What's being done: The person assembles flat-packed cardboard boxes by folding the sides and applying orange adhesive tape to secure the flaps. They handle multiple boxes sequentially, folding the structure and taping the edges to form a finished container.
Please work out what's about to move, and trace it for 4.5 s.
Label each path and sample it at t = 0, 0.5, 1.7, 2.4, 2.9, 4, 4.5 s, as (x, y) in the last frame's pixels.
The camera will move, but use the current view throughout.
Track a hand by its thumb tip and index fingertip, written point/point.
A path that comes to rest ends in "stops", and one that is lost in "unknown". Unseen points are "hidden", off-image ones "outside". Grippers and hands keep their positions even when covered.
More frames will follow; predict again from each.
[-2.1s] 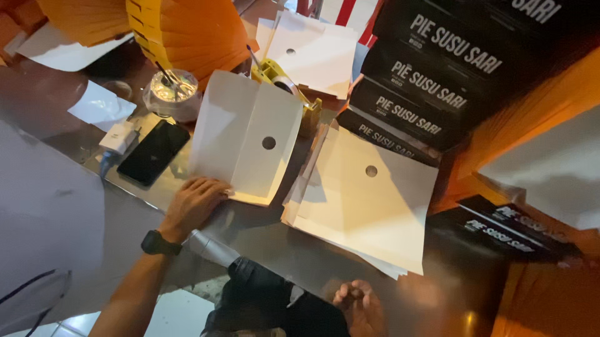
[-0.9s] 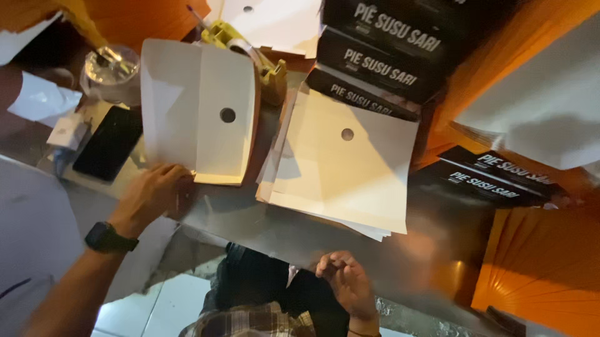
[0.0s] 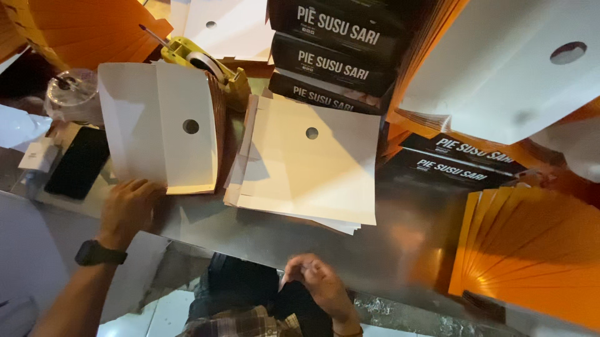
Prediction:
orange and white cardboard box blank: (309, 162) (309, 162) (310, 150) (295, 228) (327, 278) (320, 280) (321, 277)
left hand: (160, 198)/(164, 193) (184, 217)/(190, 208) (282, 237)/(293, 225) (249, 191)/(250, 188) (279, 254)/(291, 242) (272, 267)/(279, 267) (277, 263)/(281, 261)
right hand: (308, 274)/(292, 270) (303, 235)/(301, 221) (328, 190)/(323, 193) (291, 297)/(293, 295) (275, 255)/(304, 239) (287, 271)/(291, 261) (294, 265)/(301, 256)

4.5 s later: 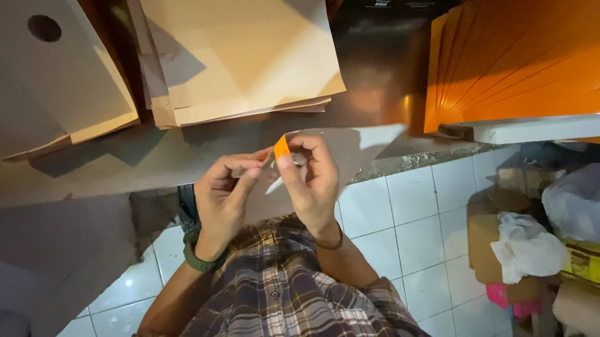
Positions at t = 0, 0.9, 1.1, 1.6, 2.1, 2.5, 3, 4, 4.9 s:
orange and white cardboard box blank: (314, 168) (314, 172) (313, 169) (307, 164) (313, 161) (274, 155) (266, 163) (279, 156) (259, 112)
left hand: (262, 173)/(264, 168) (250, 167)/(255, 170) (264, 182)/(264, 179) (237, 164)/(245, 142) (243, 154)/(272, 137) (200, 161)/(227, 143) (189, 173)/(204, 163) (225, 180)/(229, 190) (155, 138)/(71, 110)
right hand: (284, 167)/(286, 155) (271, 181)/(271, 167) (267, 183)/(268, 166) (254, 177)/(243, 163) (256, 191)/(263, 145) (260, 185)/(281, 128) (261, 187)/(285, 140) (260, 196)/(270, 181) (375, 103)/(368, 106)

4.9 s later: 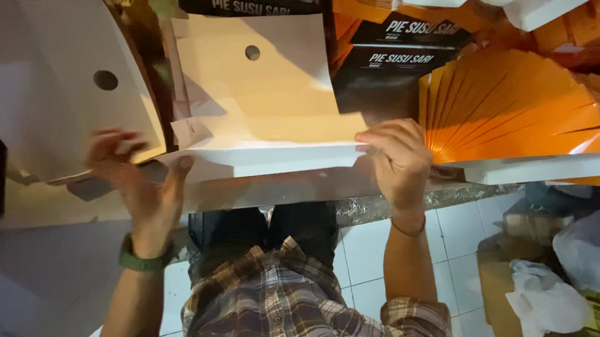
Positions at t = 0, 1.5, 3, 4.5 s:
orange and white cardboard box blank: (267, 145) (305, 161) (309, 157) (329, 172)
left hand: (183, 163)/(123, 140) (229, 193)/(237, 196) (260, 208)/(256, 193) (253, 193)/(254, 200)
right hand: (364, 141)/(358, 143) (258, 197)/(262, 186) (263, 200)/(259, 193) (262, 205)/(261, 205)

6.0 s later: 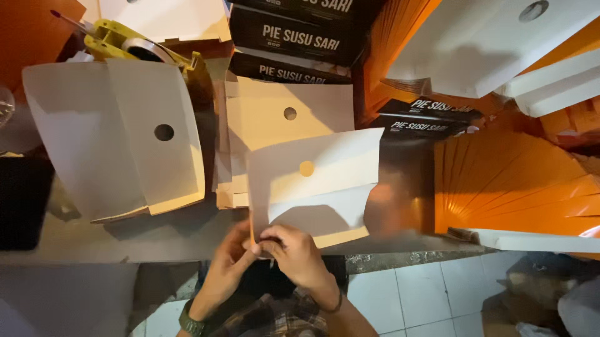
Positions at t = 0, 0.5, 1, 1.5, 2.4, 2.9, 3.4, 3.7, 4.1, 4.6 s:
orange and white cardboard box blank: (311, 192) (294, 209) (284, 227) (262, 284) (269, 232) (261, 235) (260, 238) (260, 236) (269, 227) (269, 216)
left hand: (259, 249)/(262, 225) (210, 221)/(221, 209) (295, 230)/(297, 233) (293, 271)/(285, 262) (334, 252)/(331, 257) (333, 246)/(331, 249) (329, 256)/(325, 250) (332, 256)/(328, 252) (333, 249)/(333, 259) (331, 250)/(334, 241)
right hand: (261, 247)/(264, 245) (370, 208)/(368, 190) (353, 228)/(356, 216) (320, 268)/(309, 260) (351, 247)/(345, 236) (340, 245)/(336, 232) (342, 257)/(335, 248) (342, 257)/(333, 255) (335, 259)/(342, 233) (333, 245)/(338, 225)

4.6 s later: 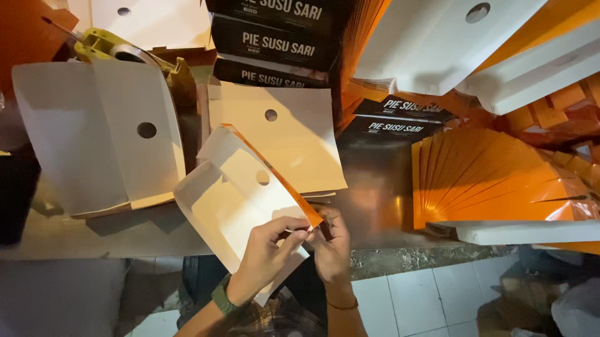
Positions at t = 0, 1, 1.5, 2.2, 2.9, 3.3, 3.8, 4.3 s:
orange and white cardboard box blank: (246, 206) (247, 224) (246, 229) (243, 226) (239, 211) (245, 212) (241, 210) (238, 220)
left hand: (305, 237)/(309, 229) (318, 247)/(314, 258) (317, 243)/(319, 242) (299, 230)/(304, 228) (318, 247)/(298, 212) (301, 232)/(307, 215) (305, 230)/(308, 205) (306, 237)/(310, 215)
right hand: (308, 233)/(315, 216) (317, 247)/(318, 232) (322, 240)/(318, 221) (304, 236)/(300, 228) (304, 258)/(312, 213) (304, 249)/(326, 208) (318, 228)/(312, 230) (314, 232)/(311, 235)

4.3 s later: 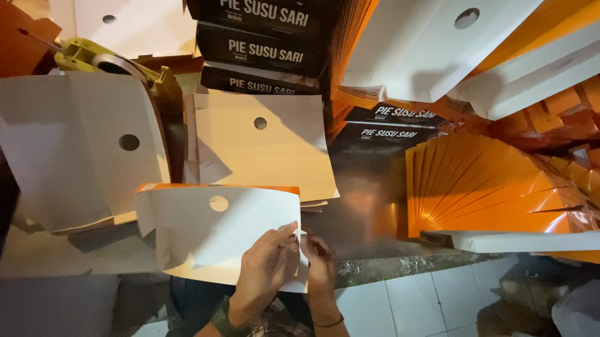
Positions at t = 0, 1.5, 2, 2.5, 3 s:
orange and white cardboard box blank: (223, 234) (227, 234) (249, 180) (254, 184) (247, 193)
left hand: (293, 252)/(296, 229) (294, 253)/(286, 251) (315, 281)/(307, 230) (283, 266)/(277, 267) (296, 250)/(293, 254)
right hand: (305, 243)/(301, 247) (300, 260)/(295, 253) (305, 259)/(300, 240) (295, 250)/(283, 243) (299, 254)/(299, 250)

